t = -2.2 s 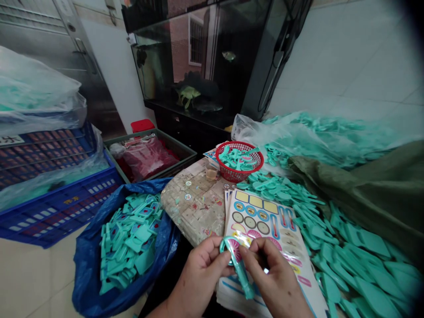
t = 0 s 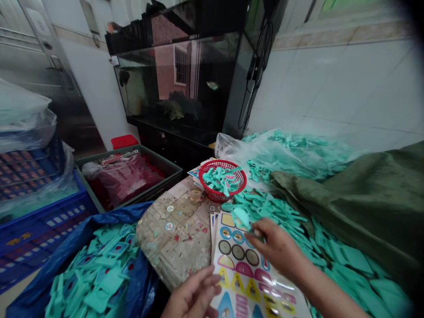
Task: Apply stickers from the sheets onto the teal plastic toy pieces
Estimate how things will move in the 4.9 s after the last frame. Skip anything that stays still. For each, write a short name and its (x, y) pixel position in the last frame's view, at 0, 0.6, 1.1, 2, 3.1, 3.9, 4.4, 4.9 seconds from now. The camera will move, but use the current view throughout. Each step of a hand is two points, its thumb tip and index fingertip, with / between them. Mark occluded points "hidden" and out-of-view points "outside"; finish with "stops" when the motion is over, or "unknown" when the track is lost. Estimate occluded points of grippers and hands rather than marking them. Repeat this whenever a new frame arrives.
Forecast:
teal plastic toy piece: (242, 219) (213, 307) (218, 303) (219, 303) (224, 296) (224, 299) (226, 303) (224, 303)
pink semicircle sticker: (243, 269) (243, 269) (243, 269) (243, 269) (242, 271) (258, 283) (230, 290) (223, 291)
left hand: (212, 286)/(217, 270) (214, 284)/(216, 281) (220, 281)/(222, 280) (220, 282)/(223, 281) (226, 276)/(229, 275) (227, 276)/(229, 277) (219, 287)/(223, 270) (214, 300)/(214, 271)
right hand: (248, 234)/(254, 241) (256, 261)/(252, 269) (253, 262)/(254, 269) (251, 263)/(252, 270) (245, 264)/(253, 268) (260, 275)/(269, 290) (237, 278)/(243, 295) (231, 282)/(238, 293)

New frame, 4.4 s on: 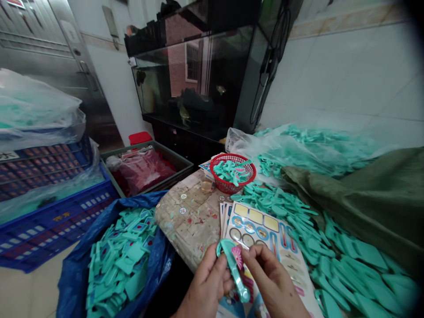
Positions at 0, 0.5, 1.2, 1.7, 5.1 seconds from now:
pink semicircle sticker: (237, 256) (231, 255) (225, 253) (223, 253) hidden
left hand: (228, 253)/(232, 244) (224, 262)/(224, 245) (223, 262)/(223, 245) (219, 261)/(223, 244) (242, 281)/(247, 271)
right hand: (244, 249)/(248, 264) (239, 250)/(244, 262) (233, 250)/(242, 262) (232, 249)/(240, 260) (274, 292)/(267, 289)

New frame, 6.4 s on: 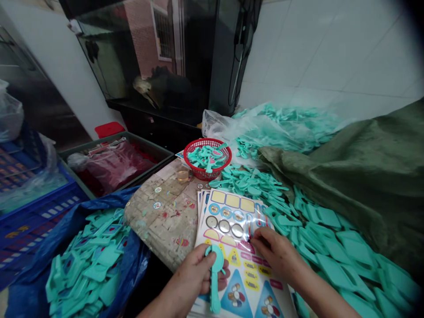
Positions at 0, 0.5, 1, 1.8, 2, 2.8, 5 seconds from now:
teal plastic toy piece: (215, 274) (215, 275) (215, 273) (223, 272) (224, 271) (224, 272) (190, 258)
pink semicircle sticker: (244, 246) (244, 246) (244, 246) (244, 246) (244, 246) (244, 246) (215, 253)
left hand: (219, 251)/(219, 253) (222, 252)/(222, 255) (220, 252)/(221, 254) (231, 253)/(230, 254) (231, 251)/(229, 253) (231, 252)/(230, 253) (210, 255)/(199, 248)
right hand: (253, 238)/(255, 246) (251, 238)/(254, 244) (247, 239)/(254, 244) (249, 244)/(255, 248) (247, 251)/(254, 256) (259, 246)/(259, 252) (234, 277)/(230, 267)

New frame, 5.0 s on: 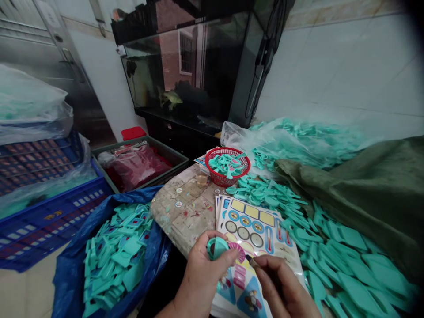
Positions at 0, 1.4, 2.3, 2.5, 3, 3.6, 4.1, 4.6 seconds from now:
teal plastic toy piece: (217, 250) (220, 259) (233, 277) stops
pink semicircle sticker: (237, 252) (237, 262) (245, 263) (242, 264) (241, 263) stops
left hand: (237, 249)/(225, 243) (238, 260)/(229, 254) (233, 255)/(240, 247) (235, 257)/(242, 248) (235, 259)/(241, 246) (236, 261)/(241, 247) stops
right hand: (257, 274)/(252, 265) (247, 266)/(248, 279) (252, 261)/(252, 276) (247, 263)/(244, 275) (246, 261)/(246, 277) (245, 263)/(250, 282) (244, 262)/(255, 286) (242, 263)/(257, 289)

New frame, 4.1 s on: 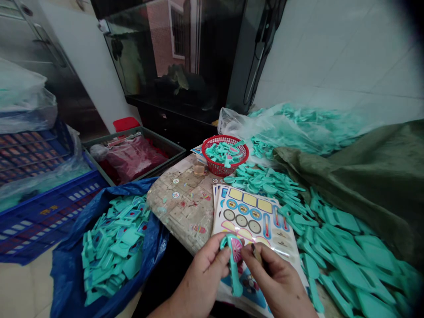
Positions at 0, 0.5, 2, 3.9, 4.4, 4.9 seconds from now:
teal plastic toy piece: (233, 261) (232, 262) (225, 273) hidden hidden hidden
pink semicircle sticker: (237, 249) (236, 249) (229, 261) hidden hidden hidden
blue plastic bag of teal pieces: (113, 247) (113, 247) (113, 247) (113, 247) (104, 259) (92, 264)
left hand: (233, 247)/(238, 235) (232, 247)/(238, 238) (229, 250)/(238, 249) unknown
right hand: (242, 250)/(253, 272) (241, 251)/(255, 274) (230, 253)/(227, 258) unknown

